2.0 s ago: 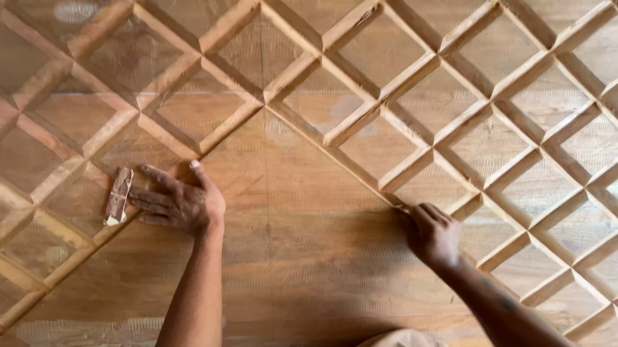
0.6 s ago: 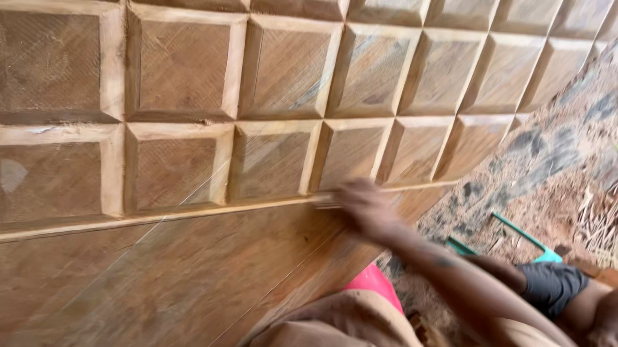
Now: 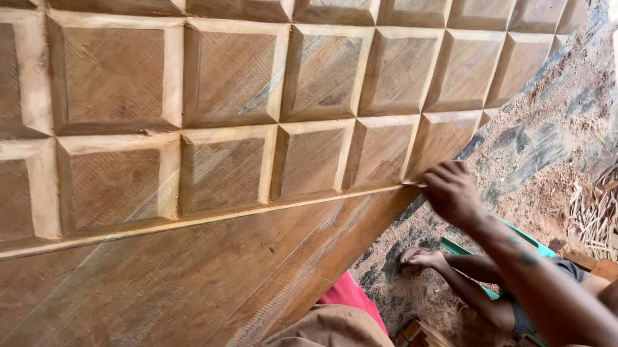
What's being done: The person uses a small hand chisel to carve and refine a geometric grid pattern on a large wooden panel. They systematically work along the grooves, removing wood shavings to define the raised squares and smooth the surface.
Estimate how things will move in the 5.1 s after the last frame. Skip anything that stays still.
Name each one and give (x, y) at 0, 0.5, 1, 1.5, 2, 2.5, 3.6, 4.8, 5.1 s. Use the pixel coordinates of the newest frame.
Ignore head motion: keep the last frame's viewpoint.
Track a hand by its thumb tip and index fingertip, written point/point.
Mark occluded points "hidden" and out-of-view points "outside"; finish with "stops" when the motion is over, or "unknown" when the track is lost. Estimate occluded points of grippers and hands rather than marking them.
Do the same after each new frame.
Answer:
small folded piece of sandpaper: (414, 184) (193, 220) outside outside outside hidden hidden hidden outside
right hand: (410, 189)/(411, 184) (215, 229)/(199, 215) outside outside outside outside outside outside outside

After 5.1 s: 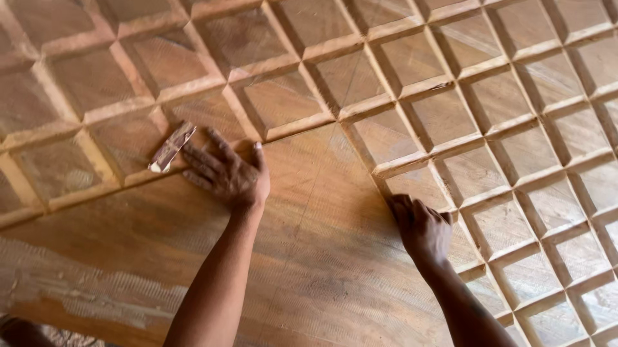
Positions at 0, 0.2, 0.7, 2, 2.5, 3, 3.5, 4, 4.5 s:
small folded piece of sandpaper: (393, 201) (359, 138) (341, 110) (251, 154) (277, 128) (273, 137) (269, 138) (321, 120) (323, 121)
left hand: (258, 144)/(203, 130) (259, 146)/(205, 132) (257, 144)/(204, 130) (256, 157)/(255, 151) (276, 135)/(268, 123) (278, 134)/(278, 128) (280, 132)/(278, 131) (312, 119)/(304, 121) (316, 119)/(313, 115)
right hand: (386, 188)/(387, 185) (366, 148)/(369, 156) (342, 116)/(355, 130) (338, 218)/(378, 215) (374, 204)/(416, 226) stops

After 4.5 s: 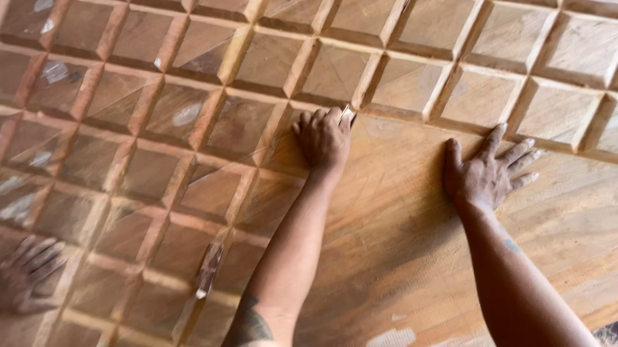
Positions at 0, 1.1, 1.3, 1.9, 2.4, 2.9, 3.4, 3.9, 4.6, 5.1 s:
small folded piece of sandpaper: (348, 115) (345, 110) (324, 152) (345, 114) (323, 154) (324, 149) (347, 106) (325, 147) (338, 121) (339, 130)
left hand: (341, 119)/(336, 118) (344, 120)/(333, 122) (333, 141)/(326, 143) (342, 127)/(334, 125) (334, 143)/(323, 145) (328, 149)/(317, 149) (343, 119)/(333, 120) (330, 148)/(320, 153) (337, 130)/(329, 133) (337, 133)/(331, 139)

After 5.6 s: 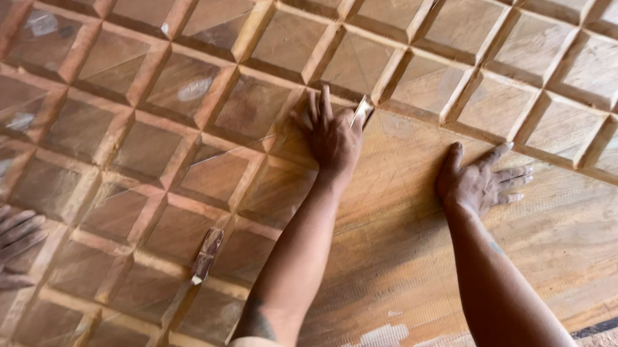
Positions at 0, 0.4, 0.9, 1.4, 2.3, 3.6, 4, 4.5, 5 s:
small folded piece of sandpaper: (363, 112) (339, 152) (339, 153) (311, 200) (299, 220) (298, 226) (299, 216) (320, 178) (318, 176)
left hand: (355, 127)/(350, 129) (330, 167)/(324, 171) (328, 170)/(323, 177) (309, 208)/(302, 214) (304, 214)/(296, 224) (306, 219)/(297, 227) (305, 216)/(295, 221) (320, 191)/(306, 196) (319, 192)/(308, 197)

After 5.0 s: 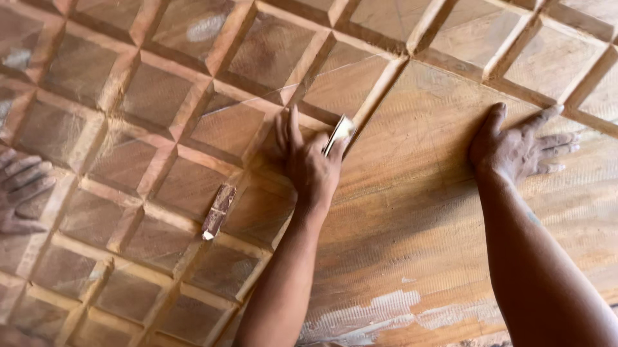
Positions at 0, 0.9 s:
small folded piece of sandpaper: (339, 135) (307, 192)
left hand: (338, 153)/(326, 158) (319, 180)/(306, 189)

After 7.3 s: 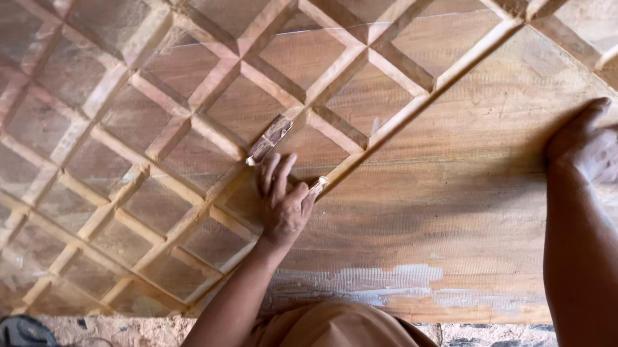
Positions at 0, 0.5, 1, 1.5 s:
small folded piece of sandpaper: (317, 187) (341, 170) (382, 132) (423, 94)
left hand: (322, 180)/(312, 192) (342, 164)/(335, 172) (377, 128)/(371, 134) (405, 103)/(401, 104)

